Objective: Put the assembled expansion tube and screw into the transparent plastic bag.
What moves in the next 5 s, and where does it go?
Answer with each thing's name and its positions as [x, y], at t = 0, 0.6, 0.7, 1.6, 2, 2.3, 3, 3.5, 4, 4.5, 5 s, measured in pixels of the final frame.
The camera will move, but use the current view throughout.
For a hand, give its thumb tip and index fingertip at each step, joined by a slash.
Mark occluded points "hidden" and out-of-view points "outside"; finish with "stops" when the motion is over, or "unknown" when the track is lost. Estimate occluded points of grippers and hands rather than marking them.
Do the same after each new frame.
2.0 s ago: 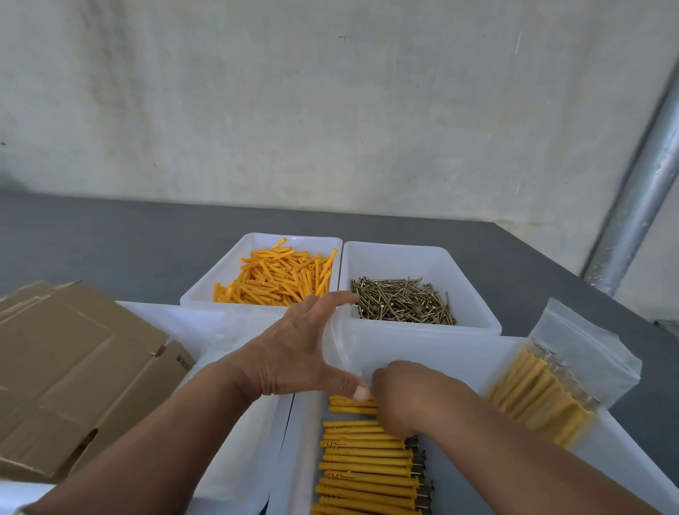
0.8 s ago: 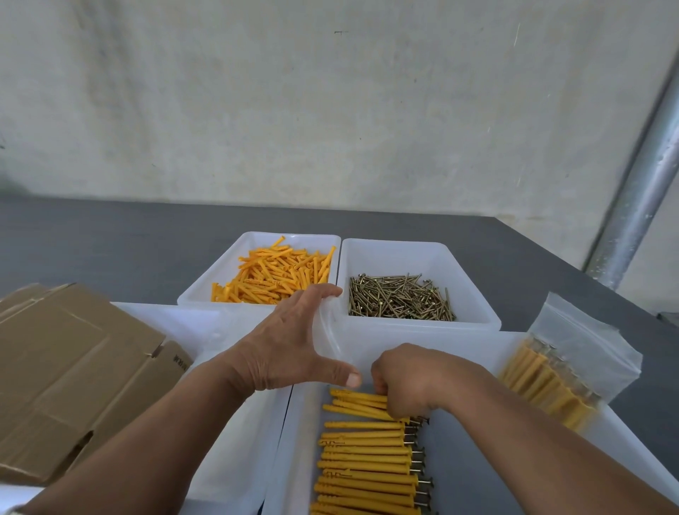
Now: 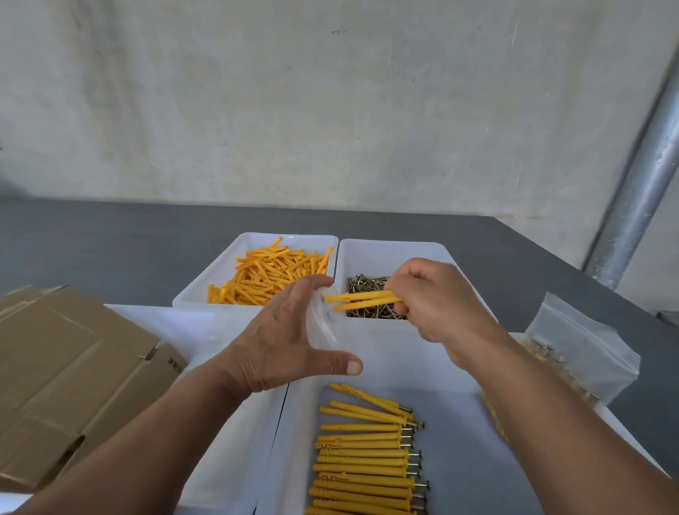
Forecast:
small transparent plastic bag: [320, 324] [328, 318] [327, 318] [315, 334] [321, 368] [328, 373] [315, 358] [314, 346] stops
pair of yellow expansion tubes with screws: [364, 299] [342, 337] [342, 328] [335, 333] [332, 337] [330, 340] [325, 348] [314, 346] stops
pair of yellow expansion tubes with screws: [366, 402] [366, 402] [366, 402] [366, 402] [366, 402] [366, 402] [366, 402] [366, 402] [356, 399] [355, 398] [354, 386]
left hand: [361, 371]/[336, 278] [371, 371]/[346, 280] [369, 358]/[346, 283] [311, 315]/[338, 309] [324, 310]/[341, 314] [326, 302]/[341, 309] [300, 296]/[319, 290] [291, 290]/[310, 286] [288, 291]/[310, 283] [287, 292]/[309, 284] [293, 291]/[312, 286]
right hand: [395, 285]/[386, 291] [350, 322]/[343, 330] [356, 313]/[351, 322] [348, 320]/[339, 329] [331, 321]/[329, 328] [326, 325]/[315, 324] [325, 320]/[308, 326] [396, 389]/[401, 400] [405, 410]/[408, 413] [405, 405]/[409, 409] [397, 380]/[382, 371]

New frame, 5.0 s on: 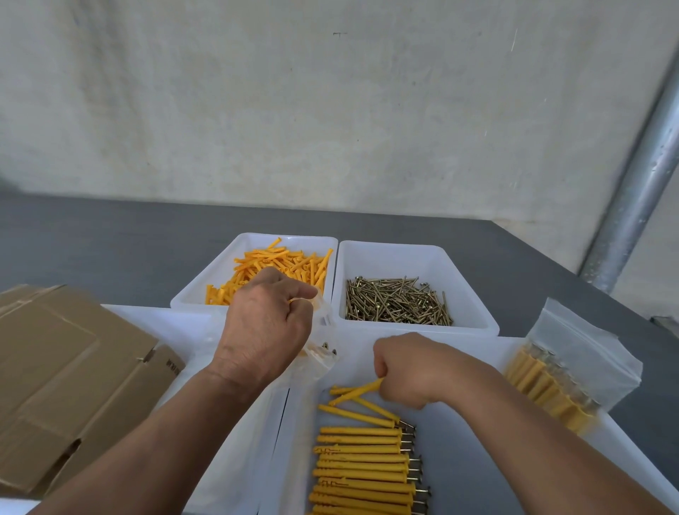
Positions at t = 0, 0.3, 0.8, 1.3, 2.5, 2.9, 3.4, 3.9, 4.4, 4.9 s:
pair of yellow expansion tubes with screws: [358, 392] [353, 379] [354, 303] [340, 319] [319, 342] stops
pair of yellow expansion tubes with screws: [363, 411] [363, 411] [363, 411] [363, 411] [353, 407] [356, 407] [362, 409] [359, 397] [365, 304] [332, 321]
right hand: [398, 384]/[382, 375] [363, 339]/[358, 344] [390, 280]/[385, 288] [369, 294]/[365, 303] [390, 409]/[408, 412] [406, 409]/[408, 407] [408, 407]/[411, 409] [403, 389]/[401, 396] [400, 272]/[400, 284] [343, 307]/[337, 307]

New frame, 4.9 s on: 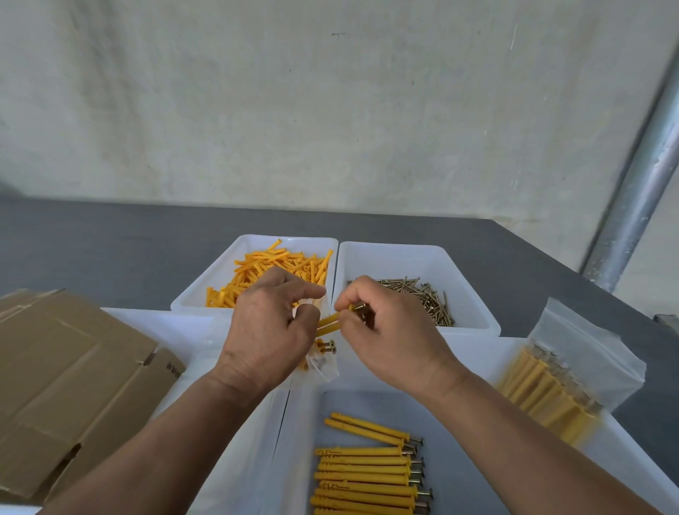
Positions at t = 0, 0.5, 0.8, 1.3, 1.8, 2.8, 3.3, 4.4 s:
pair of yellow expansion tubes with screws: [331, 323] [324, 330] [320, 334] [320, 335] [320, 336] [320, 335] hidden hidden
pair of yellow expansion tubes with screws: [367, 429] [367, 429] [367, 429] [357, 426] [356, 419] [371, 308] [339, 309] hidden
right hand: [342, 309]/[337, 309] [314, 327]/[298, 319] [364, 321]/[344, 333] [389, 437]/[406, 424] [405, 425]/[408, 419] [404, 275]/[401, 287] [361, 287]/[360, 296] [351, 309]/[335, 315]

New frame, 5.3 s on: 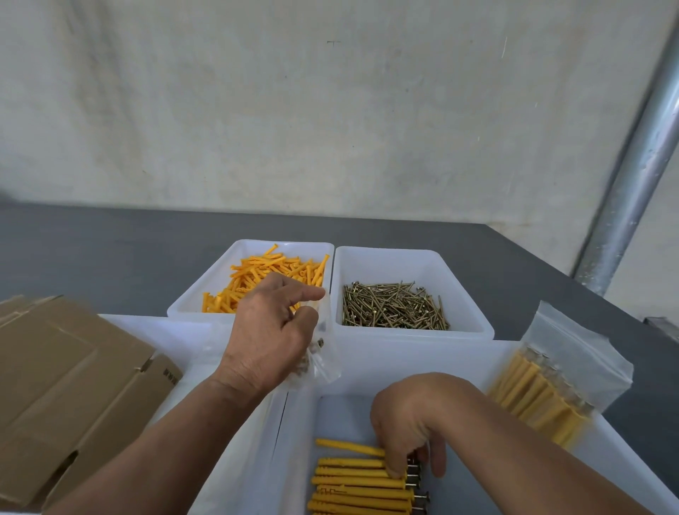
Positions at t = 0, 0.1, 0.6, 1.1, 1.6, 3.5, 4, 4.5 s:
pair of yellow expansion tubes with screws: [354, 453] [354, 455] [344, 428] [366, 305] [338, 314] hidden hidden hidden
pair of yellow expansion tubes with screws: [359, 477] [359, 477] [359, 477] [359, 477] [359, 477] [340, 467] [349, 406] [354, 407]
pair of yellow expansion tubes with screws: [362, 495] [362, 495] [362, 495] [362, 495] [362, 495] [342, 481] [350, 422] [360, 424]
pair of yellow expansion tubes with screws: hidden hidden hidden hidden hidden [340, 497] [347, 434] [361, 442]
bunch of yellow expansion tubes with screws: hidden hidden hidden hidden hidden [340, 513] [357, 454] [360, 465]
right hand: [394, 473]/[406, 454] [395, 474]/[406, 455] [376, 417]/[369, 407] [404, 279]/[406, 292] [358, 297]/[357, 303] [381, 496]/[373, 446] [366, 468]/[362, 398] [393, 421]/[404, 414]

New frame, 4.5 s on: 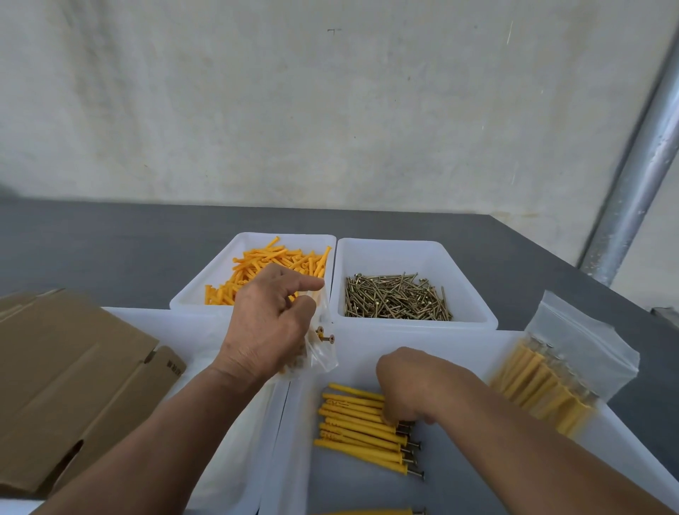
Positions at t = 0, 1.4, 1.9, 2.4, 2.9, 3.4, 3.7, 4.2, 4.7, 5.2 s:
pair of yellow expansion tubes with screws: [355, 396] [345, 304] [328, 311] [318, 324] hidden hidden hidden hidden hidden hidden
pair of yellow expansion tubes with screws: [359, 412] [359, 412] [359, 412] [359, 412] [356, 412] [350, 409] [350, 396] [361, 301] [342, 298] [329, 305]
right hand: [394, 410]/[406, 403] [381, 278]/[377, 293] [315, 315]/[326, 294] [342, 303]/[330, 304] [404, 406]/[413, 409] [392, 415]/[399, 409] [383, 385]/[375, 379] [397, 261]/[397, 276] [374, 277]/[369, 284] [346, 287]/[344, 289]

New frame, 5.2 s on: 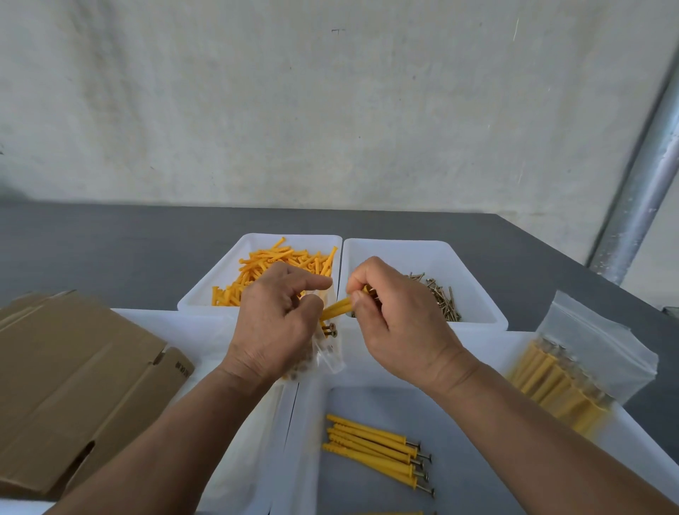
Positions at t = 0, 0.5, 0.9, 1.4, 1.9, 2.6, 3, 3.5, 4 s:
pair of yellow expansion tubes with screws: [371, 432] [371, 432] [371, 432] [359, 420] [356, 415] [361, 414] [364, 369] [356, 297] [345, 306]
bunch of yellow expansion tubes with screws: [371, 457] [371, 457] [371, 457] [362, 439] [367, 439] [370, 449] stops
right hand: [355, 289]/[353, 292] [316, 320]/[308, 306] [374, 402]/[379, 381] [401, 459]/[397, 422] [380, 427]/[398, 413] [402, 414]/[413, 413] [380, 329]/[372, 340] [396, 271]/[384, 280] [372, 282]/[361, 284]

